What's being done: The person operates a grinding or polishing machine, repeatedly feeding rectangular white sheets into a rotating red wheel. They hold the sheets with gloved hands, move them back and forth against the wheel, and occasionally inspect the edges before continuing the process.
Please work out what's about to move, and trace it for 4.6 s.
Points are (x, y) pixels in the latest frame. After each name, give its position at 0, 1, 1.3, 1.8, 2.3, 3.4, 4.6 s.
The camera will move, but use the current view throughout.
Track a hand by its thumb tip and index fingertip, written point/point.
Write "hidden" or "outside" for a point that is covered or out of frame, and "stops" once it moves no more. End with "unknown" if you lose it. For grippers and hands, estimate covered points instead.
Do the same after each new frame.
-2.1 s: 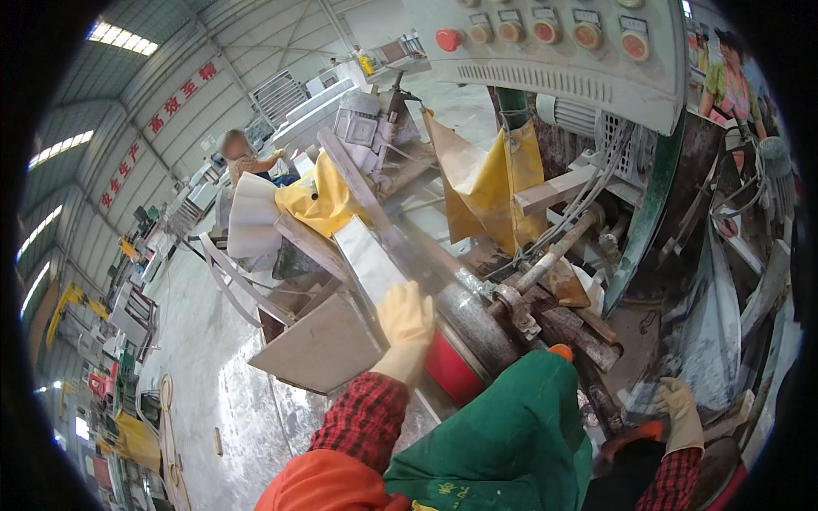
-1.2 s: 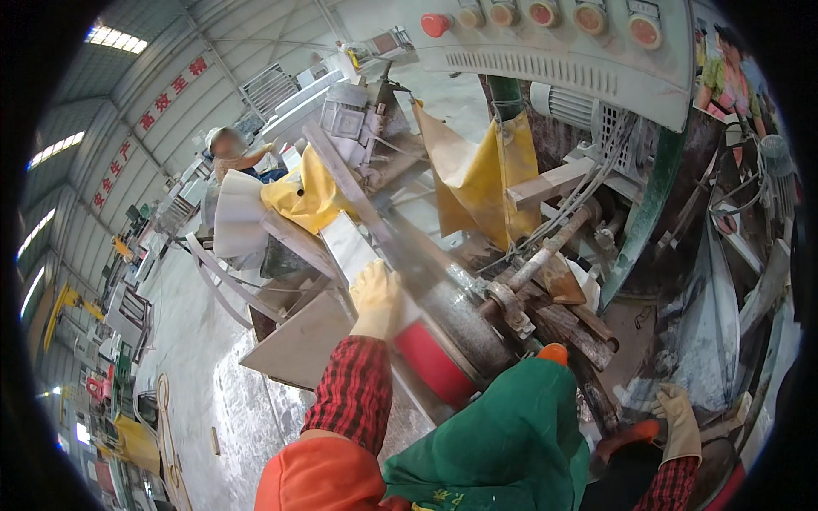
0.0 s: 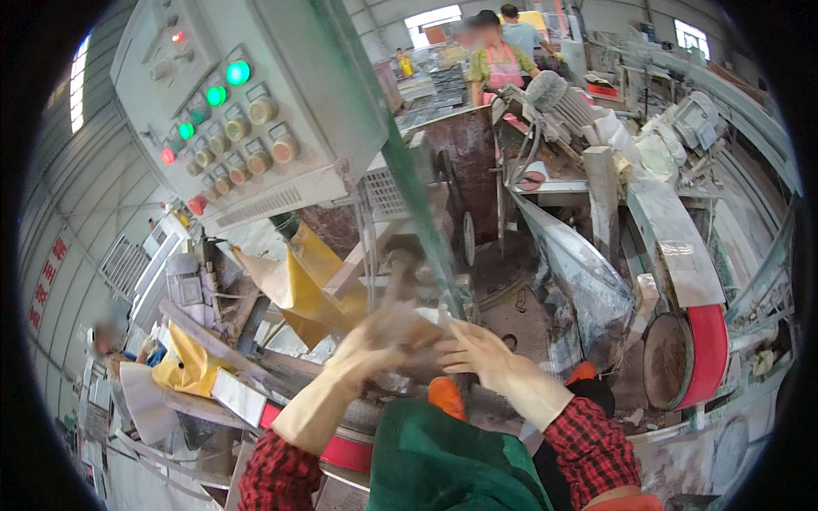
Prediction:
rectangular white tile: (412, 328) (707, 317) (722, 332) hidden hidden hidden hidden
left hand: (409, 357)/(402, 309) (281, 399)/(264, 384) (296, 397)/(288, 390) (298, 391)/(284, 383) (284, 394)/(270, 392) (292, 396)/(275, 392) (299, 402)/(282, 396)
right hand: (452, 327)/(447, 326) (700, 322)/(714, 315) (705, 348)/(711, 337) (596, 297)/(597, 287) (572, 343)/(573, 333) (570, 356)/(571, 347) (585, 350)/(584, 345)

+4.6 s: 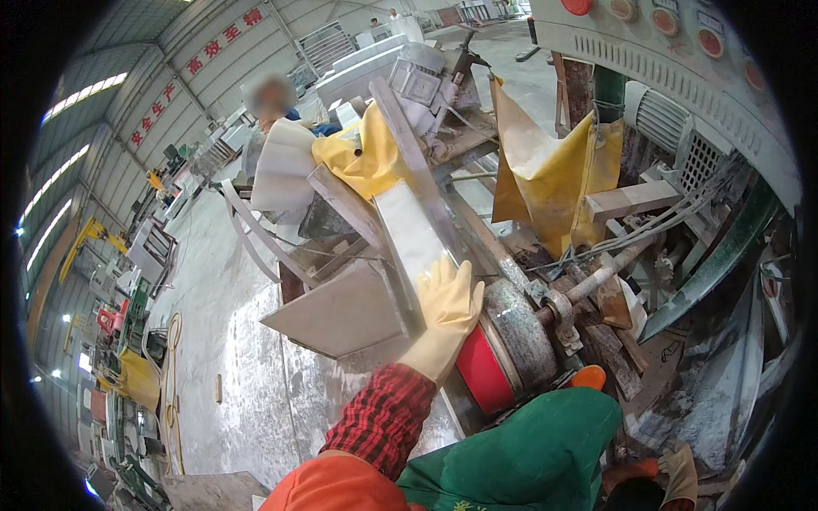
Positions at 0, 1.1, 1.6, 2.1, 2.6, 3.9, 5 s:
rectangular white tile: (432, 268) (437, 276) (441, 277) (439, 282) (602, 288) hidden hidden
left hand: (479, 284)/(466, 265) (493, 299)/(478, 276) (496, 306)/(480, 281) (475, 306)/(460, 278) (590, 329)/(600, 273) (432, 252)/(436, 235) (464, 261)/(447, 249)
right hand: (668, 452)/(670, 446) (668, 450)/(671, 444) (669, 445)/(672, 439) (672, 442)/(675, 434) (682, 364)/(668, 355) unknown

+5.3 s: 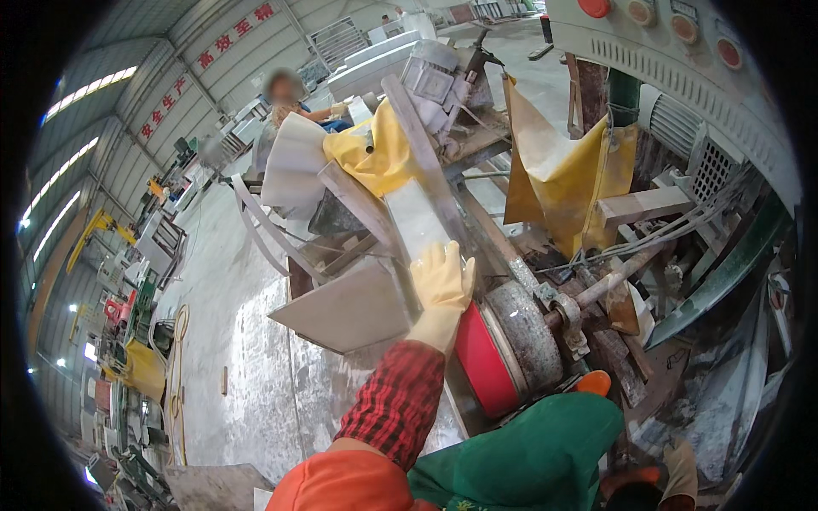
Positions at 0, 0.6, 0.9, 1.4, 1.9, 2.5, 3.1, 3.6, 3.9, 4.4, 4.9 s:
rectangular white tile: (431, 245) (438, 248) (440, 252) (441, 253) (440, 257) (662, 346) (682, 407) (727, 437) hidden hidden hidden
left hand: (471, 262)/(455, 248) (481, 271)/(463, 254) (485, 273)/(466, 253) (487, 280)/(468, 260) (478, 282)/(463, 252) (651, 376)/(670, 322) (673, 385)/(696, 361) (472, 265)/(463, 240) (476, 268)/(469, 246) (477, 282)/(468, 257) (481, 282)/(473, 263)
right hand: (668, 449)/(674, 440) (668, 458)/(673, 450) (668, 459)/(674, 451) (668, 456)/(674, 448) (671, 445)/(676, 436) (691, 404)/(681, 391) (695, 409)/(705, 403) (721, 449)/(738, 451) unknown

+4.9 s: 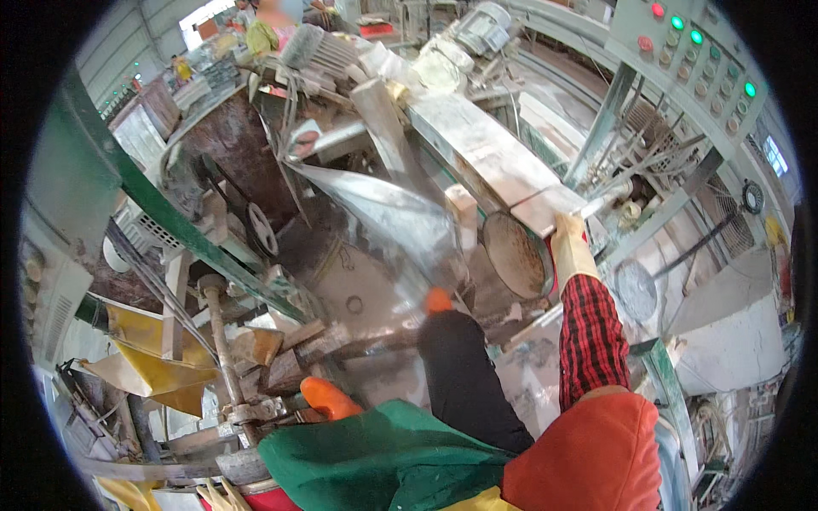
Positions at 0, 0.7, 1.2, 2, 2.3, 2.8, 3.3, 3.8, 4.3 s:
rectangular white tile: hidden hidden (198, 507) (202, 507) (204, 507) (203, 507) (202, 508) (204, 510) (193, 453)
left hand: (223, 478)/(210, 477) (231, 463)/(215, 460) (234, 468)/(228, 473) (218, 474)/(197, 479) (212, 479)/(194, 486) (211, 484)/(191, 489) (211, 488)/(189, 494) (217, 497)/(195, 498) (186, 473)/(179, 444)
right hand: (561, 211)/(564, 203) (589, 205)/(584, 185) (409, 121)/(397, 101) (357, 265)/(350, 254) (369, 314)/(357, 302) (364, 320)/(351, 307) (353, 321)/(341, 310) (340, 329)/(329, 316) (319, 337)/(306, 331)

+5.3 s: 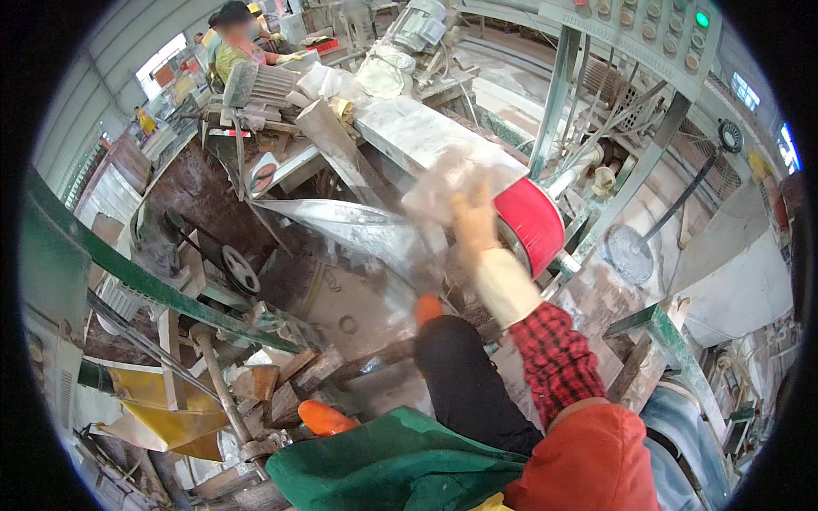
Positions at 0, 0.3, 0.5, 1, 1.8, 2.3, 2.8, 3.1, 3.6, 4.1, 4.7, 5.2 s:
rectangular white tile: (447, 188) (535, 202) (526, 198) (522, 203) hidden hidden hidden hidden hidden hidden hidden hidden
left hand: (215, 479)/(195, 472) outside outside outside outside outside outside outside outside outside outside outside
right hand: (453, 196)/(475, 170) (535, 212)/(548, 196) (522, 211)/(534, 195) (520, 213)/(535, 214) (359, 352)/(355, 341) (360, 337)/(350, 326) (368, 329)/(359, 319) (370, 325)/(364, 315) (376, 325)/(365, 318) stops

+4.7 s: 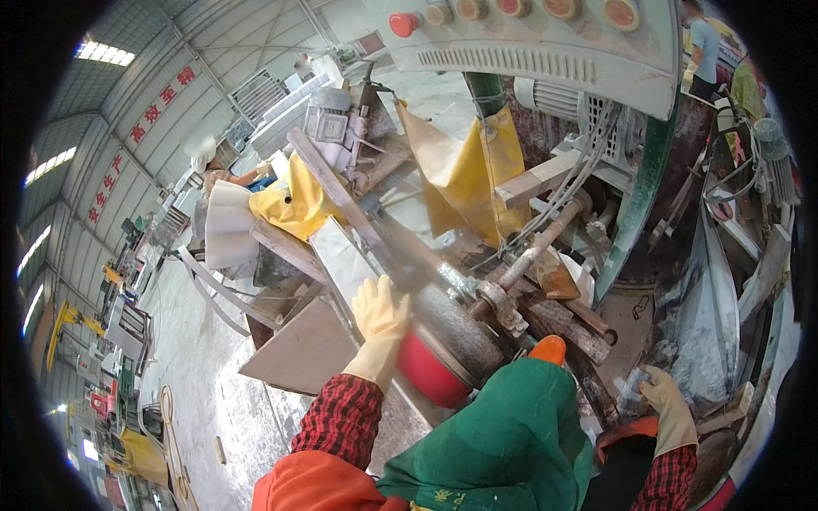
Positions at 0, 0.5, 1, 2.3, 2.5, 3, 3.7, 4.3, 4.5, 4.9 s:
rectangular white tile: (366, 284) (369, 290) (373, 295) (383, 310) (384, 310) (369, 295) (372, 299) (476, 281) (581, 304) (652, 320)
left hand: (406, 298)/(387, 280) (411, 303)/(393, 283) (414, 306)/(396, 286) (426, 316)/(410, 299) (427, 316)/(411, 300) (411, 299)/(376, 279) (408, 311)/(388, 291) (479, 311)/(476, 268) (573, 337)/(583, 289) (646, 374)/(662, 334)
right hand: (639, 385)/(642, 370) (643, 385)/(644, 371) (640, 386)/(643, 371) (644, 385)/(646, 366) (644, 385)/(648, 367) (646, 384)/(649, 366) (644, 384)/(649, 367) (644, 348)/(638, 337) (641, 338)/(623, 334) (653, 343)/(646, 332)

